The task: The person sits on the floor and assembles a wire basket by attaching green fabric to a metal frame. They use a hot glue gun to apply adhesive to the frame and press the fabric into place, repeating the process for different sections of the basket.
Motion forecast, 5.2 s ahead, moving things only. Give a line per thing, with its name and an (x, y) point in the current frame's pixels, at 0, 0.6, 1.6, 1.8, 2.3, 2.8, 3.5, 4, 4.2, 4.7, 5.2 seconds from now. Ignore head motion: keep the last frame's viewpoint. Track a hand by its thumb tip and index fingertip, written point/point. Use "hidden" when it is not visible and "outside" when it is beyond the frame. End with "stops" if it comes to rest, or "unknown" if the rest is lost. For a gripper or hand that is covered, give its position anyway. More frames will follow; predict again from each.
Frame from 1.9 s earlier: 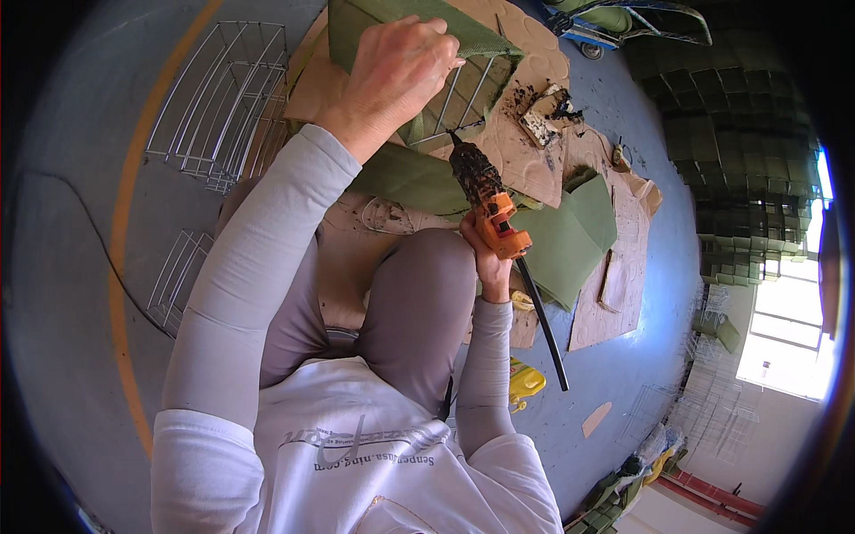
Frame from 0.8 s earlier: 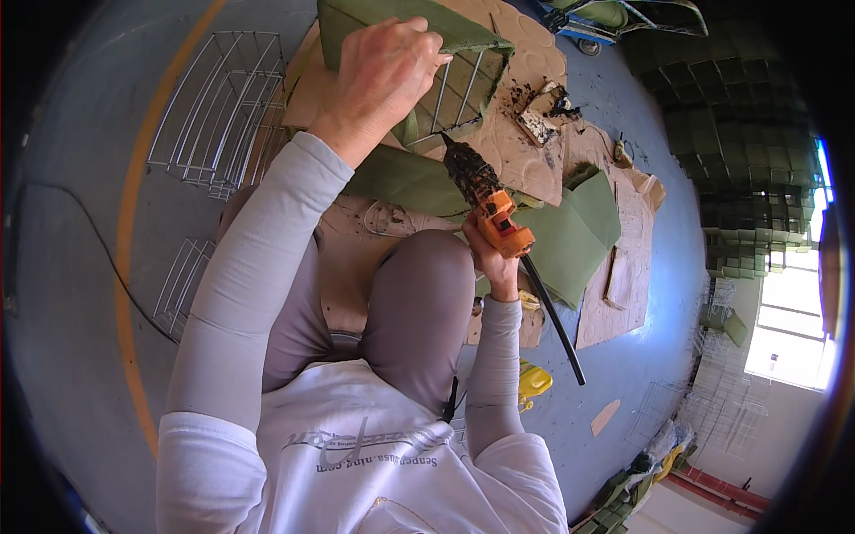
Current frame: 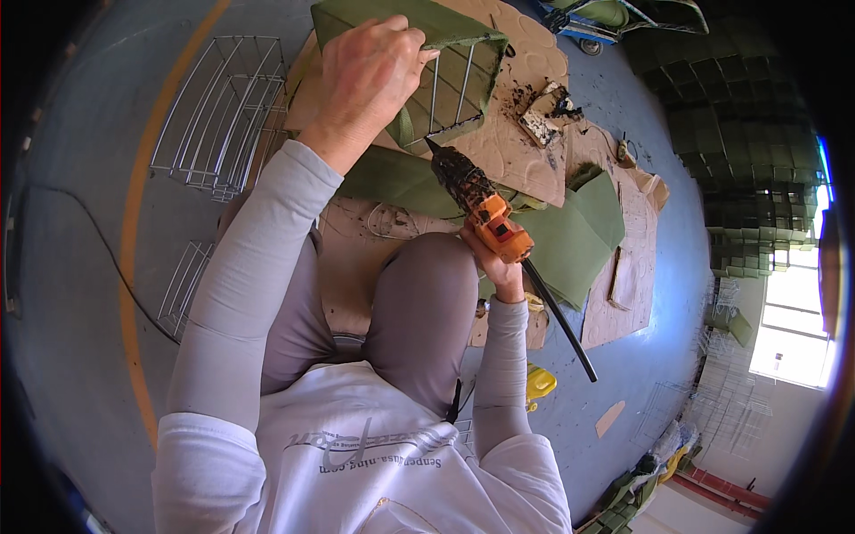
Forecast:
wire basket covered in green fabric: (414, 64) (385, 61) (375, 74) (367, 73) (365, 79) (363, 80) (363, 86) stops
orange hot glue gun: (485, 210) (484, 206) (477, 219) (478, 218) (480, 217) (481, 217) (469, 225) (469, 226) (463, 229) (463, 227) (456, 232)
left hand: (430, 53)/(409, 51) (369, 94)/(362, 81) (354, 128)/(345, 108) (347, 130)/(337, 110) (343, 143)/(335, 123) (341, 139)/(332, 120) (323, 149)/(319, 126) (326, 154)/(319, 126) (324, 151)/(316, 122) (322, 150)/(313, 123) (317, 149)/(309, 124)
right hand: (464, 234)/(466, 228) (473, 233)/(488, 219) (483, 245)/(487, 219) (484, 244)/(490, 219) (484, 245)/(492, 223) (482, 243)/(491, 222) (474, 245)/(488, 229) (476, 246)/(483, 226) (468, 254)/(476, 228) (471, 251)/(473, 219) (466, 255)/(470, 223)

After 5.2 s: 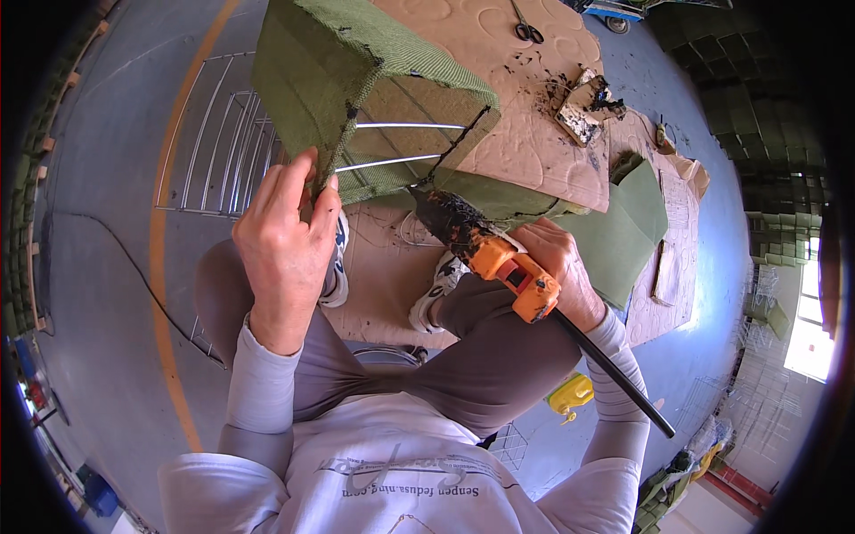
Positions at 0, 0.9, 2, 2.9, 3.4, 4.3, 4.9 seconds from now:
wire basket covered in green fabric: (370, 101) (369, 102) (368, 99) (368, 98) (369, 83) (414, 27) (270, 82)
orange hot glue gun: (492, 258) (482, 263) (494, 258) (497, 251) (565, 223) (528, 145) (528, 166)
left hand: (323, 181)/(310, 154) (322, 182)/(311, 153) (321, 183)/(308, 156) (326, 185)/(311, 155) (324, 154)/(315, 132) outside (162, 90)/(163, 72)
right hand: (503, 284)/(507, 246) (493, 286)/(496, 248) (502, 280)/(507, 250) (504, 279)/(511, 247) (540, 254)/(554, 240) (531, 131)/(513, 127) (530, 140)/(512, 133)

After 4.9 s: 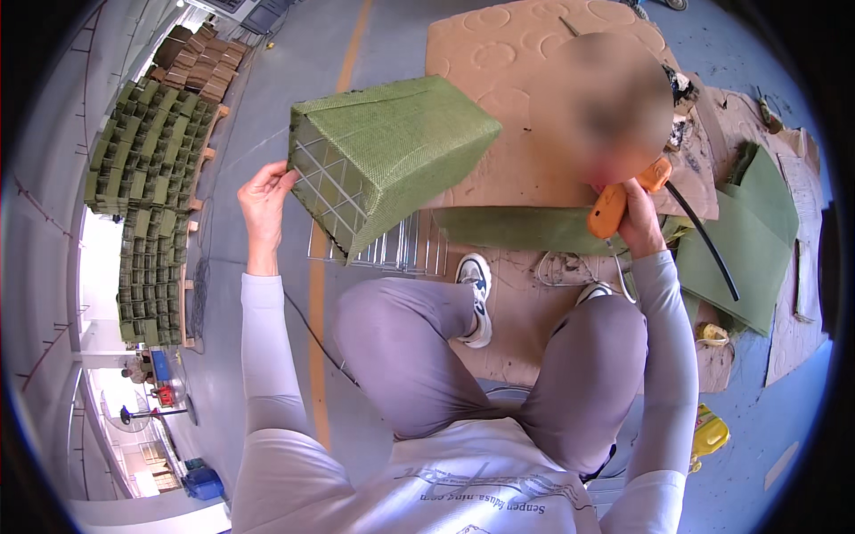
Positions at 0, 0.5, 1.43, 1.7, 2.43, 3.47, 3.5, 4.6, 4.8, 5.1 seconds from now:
wire basket covered in green fabric: (381, 158) (397, 147) (428, 179) (428, 177) (428, 179) (422, 182) (423, 182) (485, 117) (494, 121) (496, 112)
orange hot glue gun: (628, 187) (608, 227) (498, 287) (498, 282) (498, 284) (510, 291) (511, 291) (609, 147) (607, 154) (616, 156)
left hand: (294, 173)/(291, 160) (316, 150)/(312, 135) (345, 195)/(335, 183) (342, 201)/(331, 186) (342, 200)/(331, 188) (337, 202)/(326, 191) (337, 202)/(327, 191) (403, 75)/(397, 63) (410, 76)/(403, 62) (415, 61)/(414, 53)
right hand: (621, 158)/(606, 157) (580, 305)/(561, 224) (484, 343)/(488, 314) (492, 336)/(488, 319) (485, 336)/(489, 314) (500, 346)/(507, 328) (500, 347)/(507, 328) (608, 134)/(590, 142) (600, 164)/(593, 172) (680, 258)/(671, 259)

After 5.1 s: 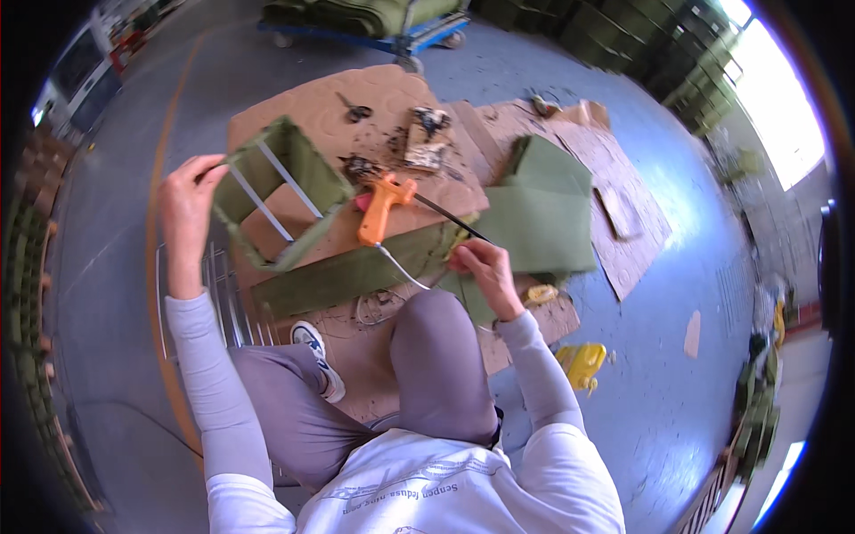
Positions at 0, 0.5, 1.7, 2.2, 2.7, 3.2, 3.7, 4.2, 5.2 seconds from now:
wire basket covered in green fabric: (279, 192) (247, 186) (256, 205) (254, 200) (278, 192) (239, 206) (247, 197) (249, 197) (248, 209)
left hand: (220, 165)/(218, 158) (187, 143)/(188, 132) (223, 162)/(222, 163) (211, 172)/(209, 165) (226, 144)/(226, 141) (233, 218)/(219, 210) (257, 243)/(251, 221) (254, 233)/(251, 212) (215, 237)/(207, 217)
right hand: (458, 246)/(453, 251) (594, 383)/(583, 388) (562, 217)/(556, 220) (367, 239)/(364, 234) (320, 246)/(292, 231) (318, 230)/(285, 211) (305, 227)/(275, 203) (288, 215)/(268, 195) (283, 190)/(260, 178)

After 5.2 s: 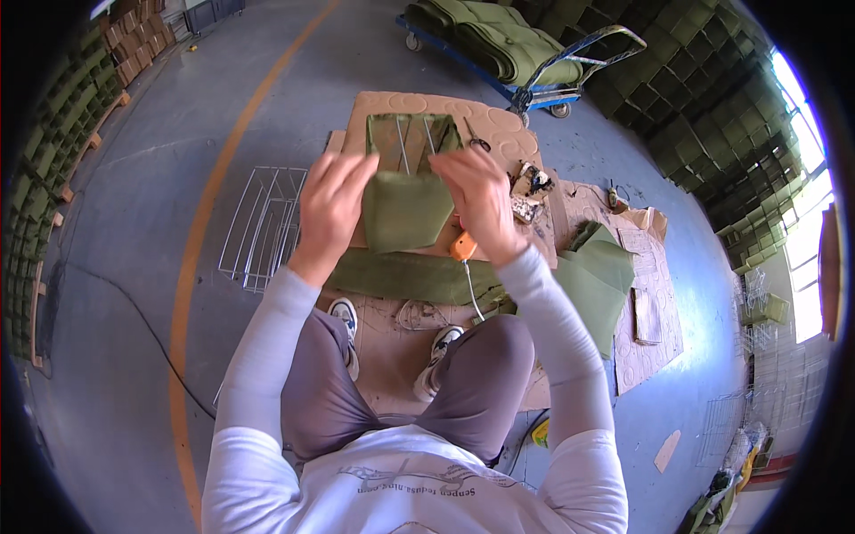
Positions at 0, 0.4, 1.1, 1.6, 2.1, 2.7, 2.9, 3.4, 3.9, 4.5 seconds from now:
wire basket covered in green fabric: (410, 179) (415, 174) (409, 179) (414, 175) (400, 174) stops
left hand: (370, 184)/(377, 165) (385, 202)/(391, 184) (387, 179)/(392, 170) (400, 197)/(408, 181) (380, 177)/(382, 174) (405, 211)/(424, 191) (409, 207)/(425, 188) (437, 196)/(434, 176) (430, 189)/(423, 186) (410, 212)/(424, 193)
right hand: (447, 181)/(435, 161) (425, 209)/(414, 180) (419, 176)/(409, 170) (437, 202)/(430, 180) (437, 180)/(431, 170) (454, 212)/(447, 191) (452, 206)/(446, 186) (453, 141)/(456, 158) (447, 153)/(455, 167) (449, 218)/(441, 195)

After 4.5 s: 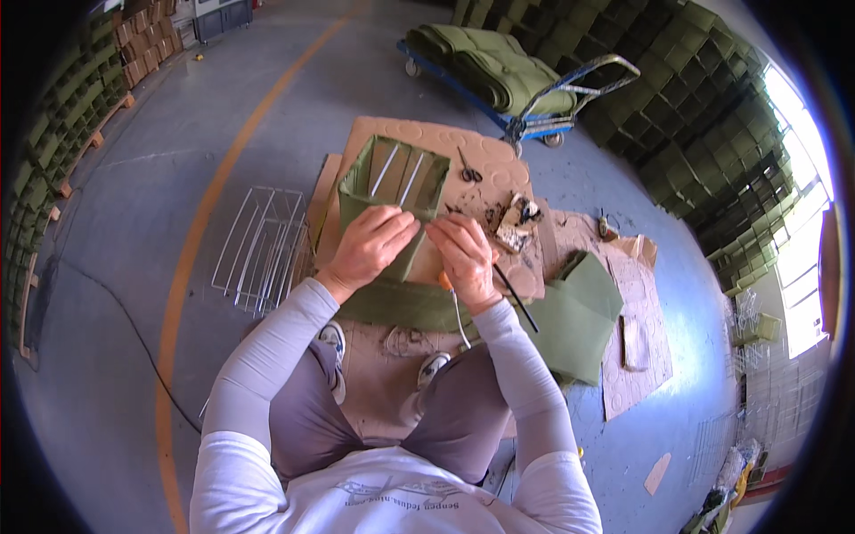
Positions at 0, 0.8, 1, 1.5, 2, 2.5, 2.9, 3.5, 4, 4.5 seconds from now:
wire basket covered in green fabric: (391, 200) (392, 196) (394, 196) (394, 202) (393, 197) (396, 202) (397, 199) (396, 204) (410, 203) (408, 205)
left hand: (402, 241)/(416, 223) (407, 225)/(418, 212) (409, 223)/(413, 218) (416, 224)/(417, 212) (397, 227)/(411, 211) (422, 210)/(420, 206) (397, 218)/(406, 204) (410, 216)/(410, 208) (427, 201)/(434, 189) (414, 221)/(419, 214)
right hand: (440, 248)/(432, 225) (436, 230)/(430, 217) (433, 228)/(430, 219) (431, 224)/(432, 218) (434, 238)/(432, 214) (434, 221)/(433, 215) (467, 221)/(470, 204) (433, 223)/(433, 216) (460, 214)/(450, 194) (447, 224)/(443, 214)

